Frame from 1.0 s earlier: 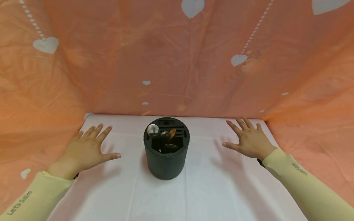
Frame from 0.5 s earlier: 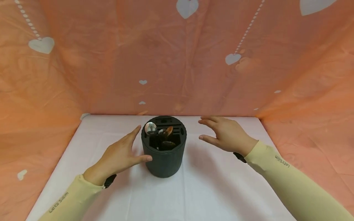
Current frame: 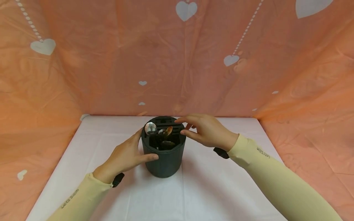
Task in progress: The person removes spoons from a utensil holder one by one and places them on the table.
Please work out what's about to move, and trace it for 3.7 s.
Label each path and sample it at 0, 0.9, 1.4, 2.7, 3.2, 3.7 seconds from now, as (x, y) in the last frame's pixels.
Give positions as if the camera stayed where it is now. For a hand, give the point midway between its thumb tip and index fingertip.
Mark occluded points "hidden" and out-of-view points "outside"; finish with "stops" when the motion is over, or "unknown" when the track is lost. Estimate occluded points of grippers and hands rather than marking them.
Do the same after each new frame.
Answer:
long gold spoon: (168, 131) (168, 131) (168, 135) (167, 134) (169, 125) (188, 110)
right hand: (177, 128) (167, 130) (166, 135) (166, 132) (171, 116) (198, 82)

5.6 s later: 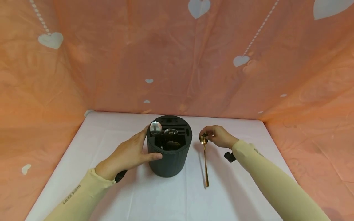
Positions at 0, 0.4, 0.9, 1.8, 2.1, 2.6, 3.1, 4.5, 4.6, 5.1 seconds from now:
right hand: (202, 138) (199, 141) (198, 143) (196, 146) (203, 137) (205, 132) (186, 131) (174, 136) (173, 136) (175, 133)

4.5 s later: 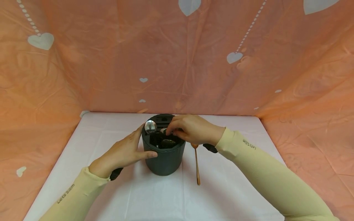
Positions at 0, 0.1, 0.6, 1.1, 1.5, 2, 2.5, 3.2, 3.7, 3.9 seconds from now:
slim silver spoon: (168, 132) (167, 131) (169, 130) (171, 128) (172, 129) (171, 129) (170, 127) (172, 130) (178, 121) (187, 107)
left hand: (150, 136) (150, 136) (150, 136) (150, 136) (150, 136) (150, 136) (149, 137) (149, 138) (149, 143) (150, 144)
right hand: (169, 135) (168, 134) (170, 132) (170, 127) (171, 126) (170, 127) (173, 121) (179, 122) (192, 102) (206, 88)

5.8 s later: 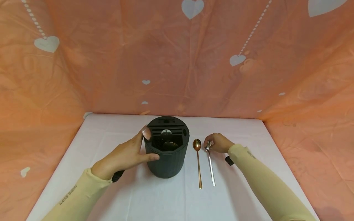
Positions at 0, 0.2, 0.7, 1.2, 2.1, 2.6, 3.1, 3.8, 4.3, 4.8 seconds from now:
left hand: (150, 139) (150, 139) (150, 139) (150, 139) (150, 146) (151, 146) (151, 140) stops
right hand: (205, 148) (204, 148) (204, 149) (208, 144) (204, 132) (184, 131) (166, 131) (165, 134) (166, 136) (168, 136)

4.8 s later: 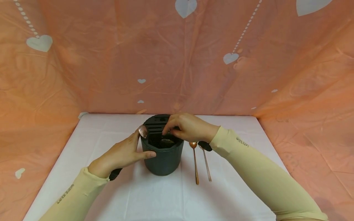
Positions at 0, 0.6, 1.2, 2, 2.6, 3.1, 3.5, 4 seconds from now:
white-handled spoon: (167, 133) (169, 132) (171, 128) (173, 130) (174, 131) (175, 131) (176, 133) (178, 126)
right hand: (165, 134) (167, 132) (169, 125) (170, 124) (173, 119) (174, 121) (177, 121) (184, 109)

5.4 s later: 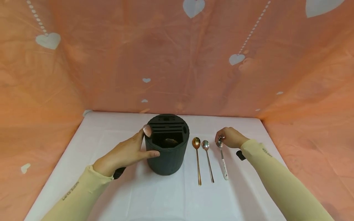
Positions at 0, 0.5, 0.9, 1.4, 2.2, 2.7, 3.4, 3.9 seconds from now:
right hand: (218, 143) (216, 144) (215, 143) (213, 143) (215, 144) (214, 143) (215, 137) (198, 135)

